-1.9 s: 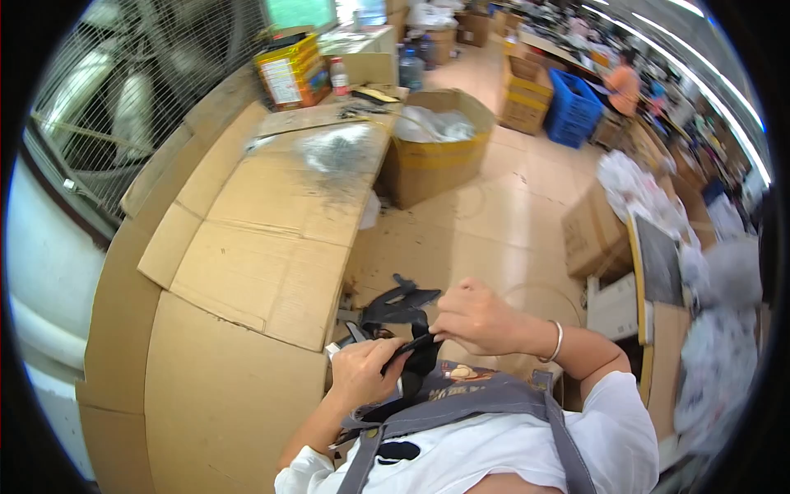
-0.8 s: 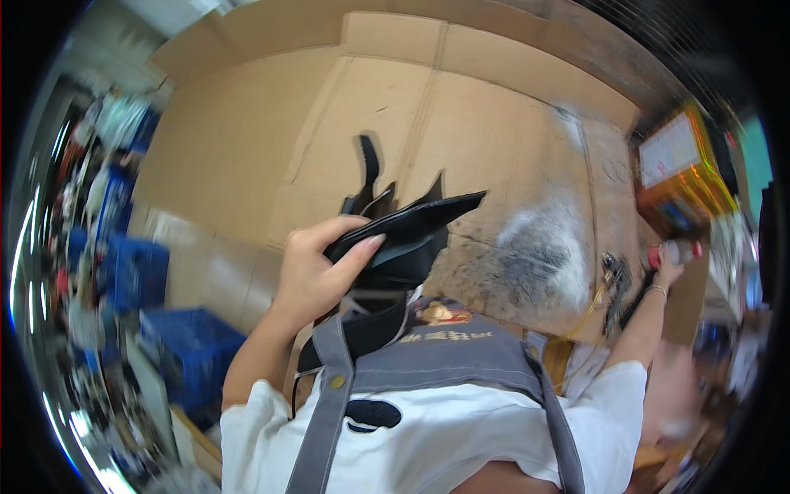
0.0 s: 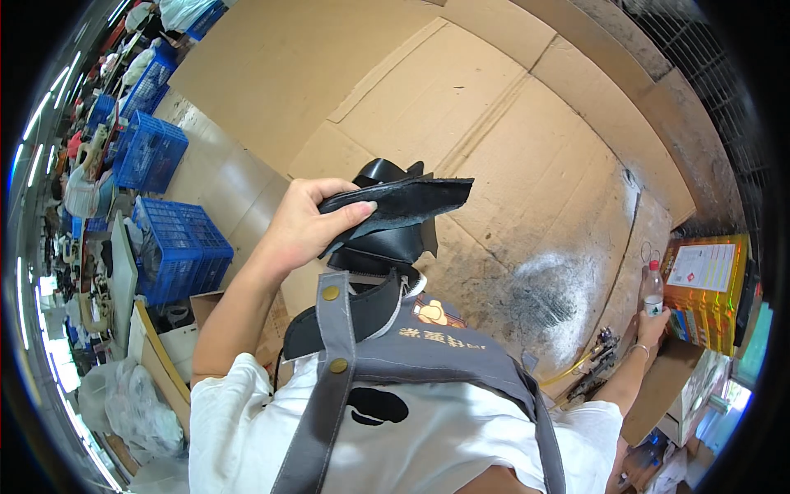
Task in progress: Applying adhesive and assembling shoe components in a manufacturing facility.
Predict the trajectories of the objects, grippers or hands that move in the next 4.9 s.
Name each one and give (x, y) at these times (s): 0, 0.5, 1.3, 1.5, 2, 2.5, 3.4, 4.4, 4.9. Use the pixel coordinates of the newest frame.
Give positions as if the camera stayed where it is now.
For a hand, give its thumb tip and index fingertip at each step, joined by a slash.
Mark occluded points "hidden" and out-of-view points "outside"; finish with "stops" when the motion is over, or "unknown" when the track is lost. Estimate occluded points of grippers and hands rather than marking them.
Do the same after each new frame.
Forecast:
black shoe upper with straps: (389, 225) (396, 218) (393, 216) (392, 219) (394, 220) (367, 225) (398, 223) stops
clear plastic bottle with red cap: (652, 293) (544, 236) (485, 227) (480, 231) (490, 239) (541, 284) (553, 303) (550, 310) (548, 309)
left hand: (371, 211)/(367, 207) (397, 201)/(395, 202) (396, 207)/(389, 206) (395, 209)/(387, 208) (396, 212)/(389, 210) (434, 242)/(451, 225) (447, 242)/(469, 231) stops
right hand: (646, 313)/(663, 306) (560, 273)/(577, 214) (514, 277)/(512, 196) (512, 281)/(507, 198) (517, 288)/(517, 208) (544, 331)/(567, 263) (565, 342)/(577, 282) (557, 350)/(574, 290) (555, 349)/(573, 290)

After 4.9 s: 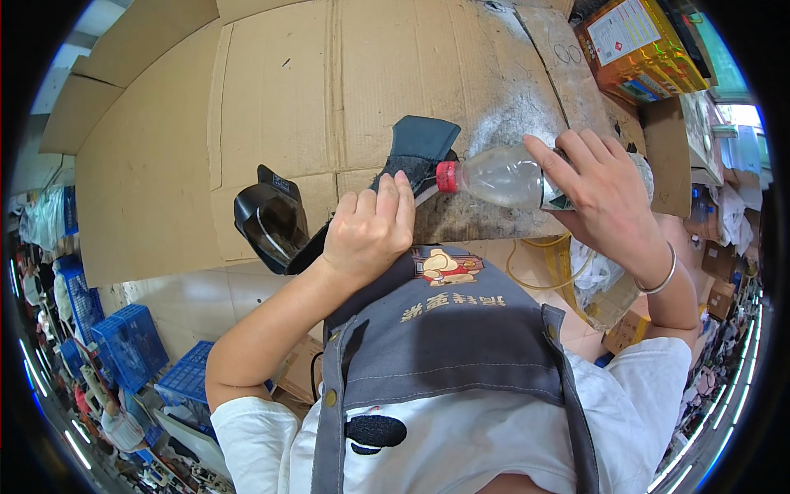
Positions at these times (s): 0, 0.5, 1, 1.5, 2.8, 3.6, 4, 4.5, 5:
black shoe upper with straps: (336, 225) (335, 224) (389, 184) (359, 214) (366, 208) (433, 222) (457, 273) (527, 362) (570, 420)
clear plastic bottle with red cap: (531, 178) (533, 180) (552, 158) (483, 199) (634, 138) (647, 122) stops
left hand: (389, 203)/(398, 174) (388, 202)/(398, 175) (366, 204)/(375, 176) (355, 200)/(355, 200) (354, 185)/(350, 188) (421, 221)/(412, 219) (472, 312)/(472, 299) (499, 399)/(508, 392) (533, 444)/(537, 440)
right hand: (565, 205)/(539, 143) (566, 209)/(540, 146) (555, 200)/(573, 141) (510, 240)/(514, 166) (615, 144)/(641, 140) (609, 152)/(617, 154) (477, 325)/(490, 311) (501, 406)/(509, 402) (531, 451)/(534, 452)

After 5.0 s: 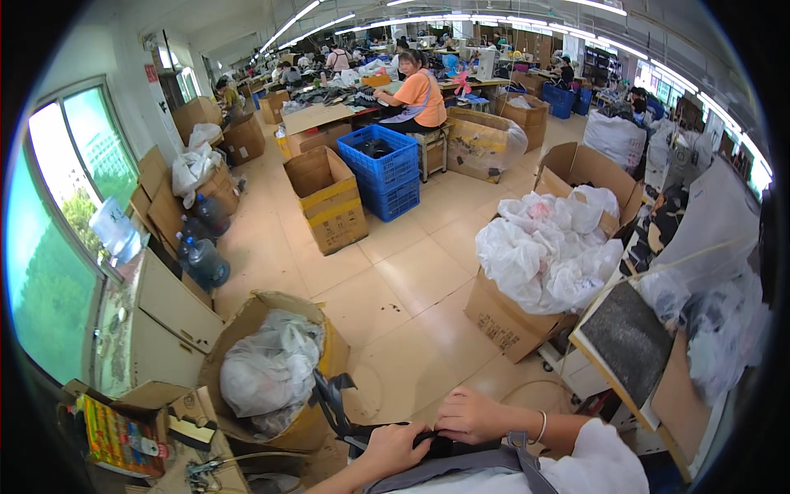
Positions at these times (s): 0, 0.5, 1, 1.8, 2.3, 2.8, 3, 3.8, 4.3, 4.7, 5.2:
black shoe upper with straps: (364, 435) (359, 300) (348, 224) (397, 155) (404, 136) (419, 122) (433, 115) (464, 108) (474, 86) (470, 87) (477, 89)
left hand: (432, 441)/(427, 432) (418, 309)/(419, 304) (400, 227)/(403, 224) (435, 151)/(437, 150) (432, 136)/(435, 134) (446, 123)/(448, 122) (457, 119)/(459, 119) (482, 111)/(483, 111) (471, 87)/(474, 84) (471, 87)/(473, 84) (478, 90)/(480, 87)
right hand: (442, 436)/(442, 430) (428, 304)/(426, 296) (411, 226)/(405, 217) (445, 159)/(440, 152) (442, 135)/(437, 130) (456, 125)/(452, 121) (467, 119)/(464, 116) (488, 113)/(487, 110) (486, 89)/(486, 82) (488, 90)/(487, 84) (495, 92)/(493, 87)

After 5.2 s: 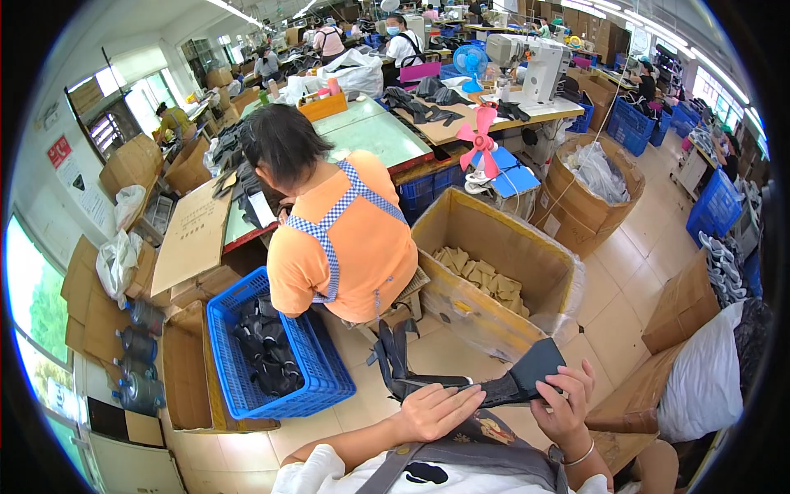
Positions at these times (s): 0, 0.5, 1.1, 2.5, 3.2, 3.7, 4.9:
black shoe upper with straps: (463, 385) (461, 388) (477, 385) (508, 385) (638, 394) (670, 298) (694, 203)
left hand: (463, 405)/(478, 393) (463, 408)/(478, 396) (442, 398)/(456, 393) (537, 422)/(560, 410) (634, 423)/(643, 419) (687, 331)/(690, 326) (702, 218)/(704, 213)
right hand: (538, 397)/(539, 388) (543, 399)/(542, 389) (548, 391)/(550, 391) (563, 429)/(571, 420) (641, 434)/(650, 425) (695, 335)/(700, 329) (709, 223)/(709, 216)

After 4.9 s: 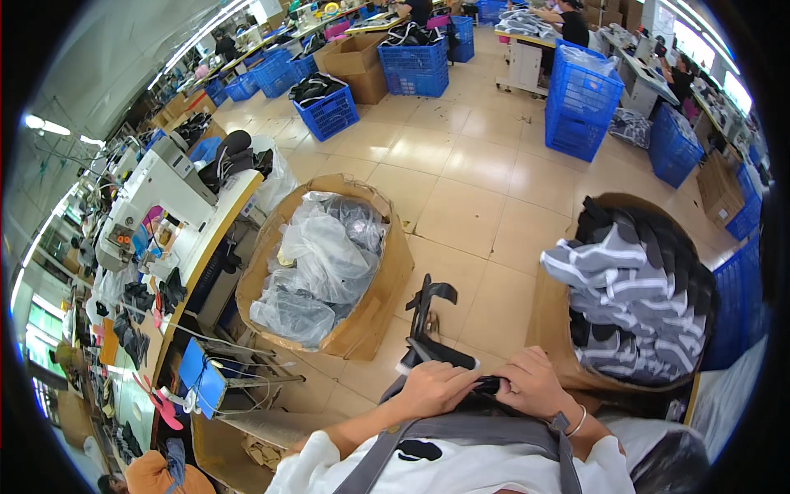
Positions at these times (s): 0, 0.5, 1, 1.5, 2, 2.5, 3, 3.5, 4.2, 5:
black shoe upper with straps: (438, 356) (473, 170) (523, 101) (594, 101) (646, 111) (680, 122) (707, 142) (728, 162) (747, 185) (760, 204)
left hand: (472, 385)/(479, 371) (476, 186)/(480, 178) (529, 110)/(531, 107) (600, 112)/(603, 110) (649, 118)/(653, 119) (683, 130)/(686, 131) (713, 152)/(713, 153) (731, 169)/(733, 171) (752, 195)/(752, 196) unknown
right hand: (504, 384)/(498, 375) (511, 183)/(513, 174) (537, 117)/(541, 115) (611, 122)/(611, 118) (653, 129)/(655, 126) (689, 141)/(689, 135) (715, 155)/(716, 153) (734, 173)/(735, 172) (753, 197)/(755, 197) unknown

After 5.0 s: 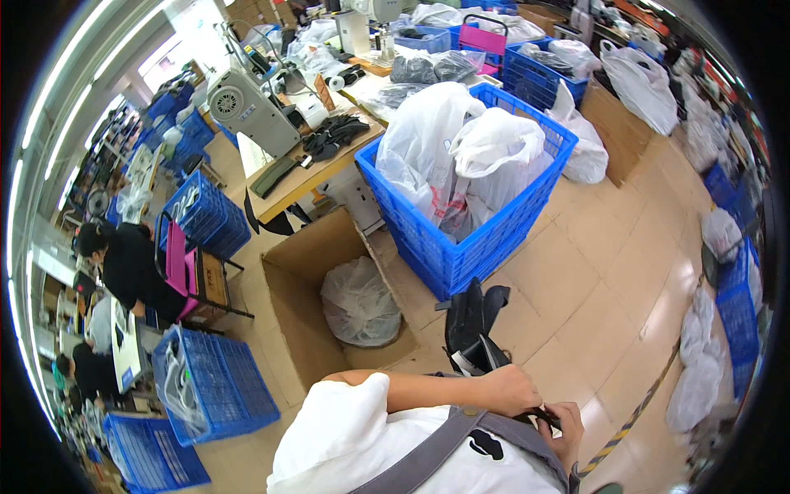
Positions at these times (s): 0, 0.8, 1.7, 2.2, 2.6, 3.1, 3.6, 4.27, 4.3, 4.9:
black shoe upper with straps: (479, 348) (556, 193) (596, 147) (576, 119) (530, 80) (503, 55) (505, 44) (512, 53) (511, 54) (504, 63)
left hand: (524, 411)/(522, 405) (613, 209)/(608, 204) (630, 140)/(626, 140) (613, 109)/(610, 109) (562, 69)/(559, 71) (517, 47)/(514, 49) (504, 37)/(502, 40) (509, 48)/(508, 51) (509, 49)/(508, 53) (505, 59)/(508, 62)
right hand: (542, 421)/(549, 413) (630, 207)/(628, 198) (635, 138)/(632, 133) (619, 107)/(616, 105) (572, 68)/(565, 65) (517, 46)/(514, 43) (497, 36)/(494, 34) (499, 43)/(495, 43) (495, 44)/(491, 44) (370, 113)/(357, 121)

